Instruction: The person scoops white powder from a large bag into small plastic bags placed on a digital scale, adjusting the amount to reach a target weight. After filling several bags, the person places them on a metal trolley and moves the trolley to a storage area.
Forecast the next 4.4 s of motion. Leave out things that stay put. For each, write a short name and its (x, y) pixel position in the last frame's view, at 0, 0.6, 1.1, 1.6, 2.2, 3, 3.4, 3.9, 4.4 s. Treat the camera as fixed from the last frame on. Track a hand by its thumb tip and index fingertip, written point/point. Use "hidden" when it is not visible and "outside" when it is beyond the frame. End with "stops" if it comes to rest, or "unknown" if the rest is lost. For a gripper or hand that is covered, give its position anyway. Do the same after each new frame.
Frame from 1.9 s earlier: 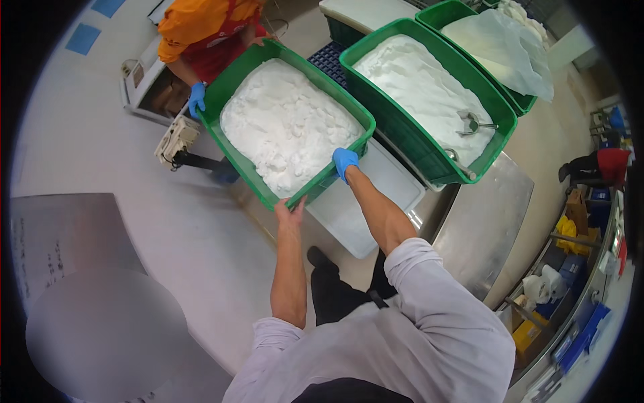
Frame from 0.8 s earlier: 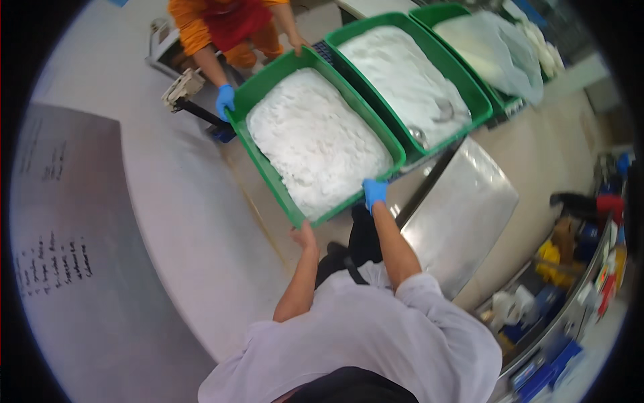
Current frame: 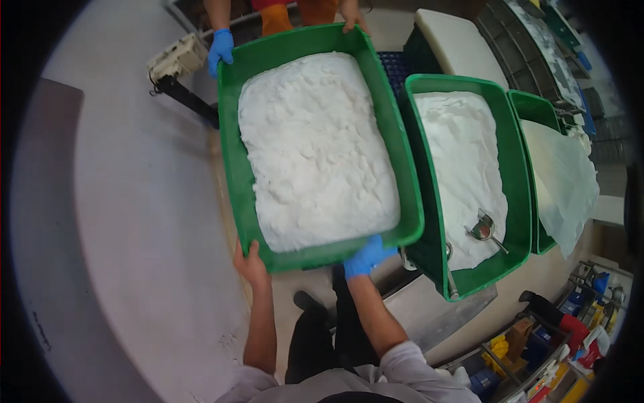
green crate of white powder: (318, 151) (298, 56) (302, 55) (301, 56) (301, 51) (300, 67) (300, 87) (336, 189) (333, 224)
left hand: (256, 243)/(246, 231) (230, 117)/(224, 100) (247, 110)/(239, 90) (236, 112)/(232, 90) (241, 105)/(235, 86) (282, 127)/(258, 117) (276, 149)/(252, 140) (295, 293)/(291, 282) (302, 335)/(310, 321)
right hand: (374, 237)/(390, 234) (342, 99)/(361, 111) (444, 146)/(453, 166) (447, 181)/(441, 199) (444, 169)/(438, 185) (323, 104)/(321, 98) (322, 128)/(318, 123) (348, 286)/(345, 279) (353, 319)/(357, 312)

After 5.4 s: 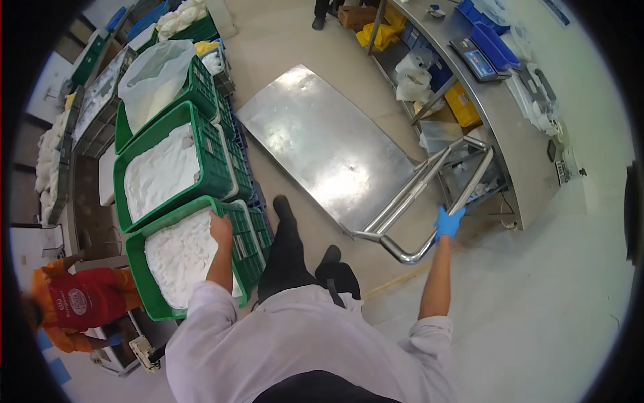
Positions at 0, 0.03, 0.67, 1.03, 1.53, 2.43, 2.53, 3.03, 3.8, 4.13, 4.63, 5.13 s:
green crate of white powder: (187, 258) (187, 260) (185, 250) (169, 242) (169, 242) (169, 242) (169, 242) (169, 242) hidden hidden hidden hidden
metal platform trolley: (327, 151) (326, 150) (333, 128) (321, 98) (320, 54) (309, 28) (304, 25) (283, 12) outside outside outside outside
left hand: (228, 222)/(212, 217) (226, 219)/(211, 214) (226, 215)/(215, 213) (277, 174)/(266, 160) (300, 134)/(299, 128) (289, 78)/(290, 74) (286, 71)/(287, 68) (277, 49)/(278, 47) (267, 25)/(268, 24) (253, 15)/(255, 14) outside outside
right hand: (446, 212)/(465, 211) (443, 211)/(463, 209) (420, 195)/(447, 191) (405, 146)/(415, 147) (428, 111)/(432, 106) (400, 58)/(401, 58) (395, 50)/(397, 49) (373, 23)/(375, 24) (355, 6)/(355, 6) outside outside outside

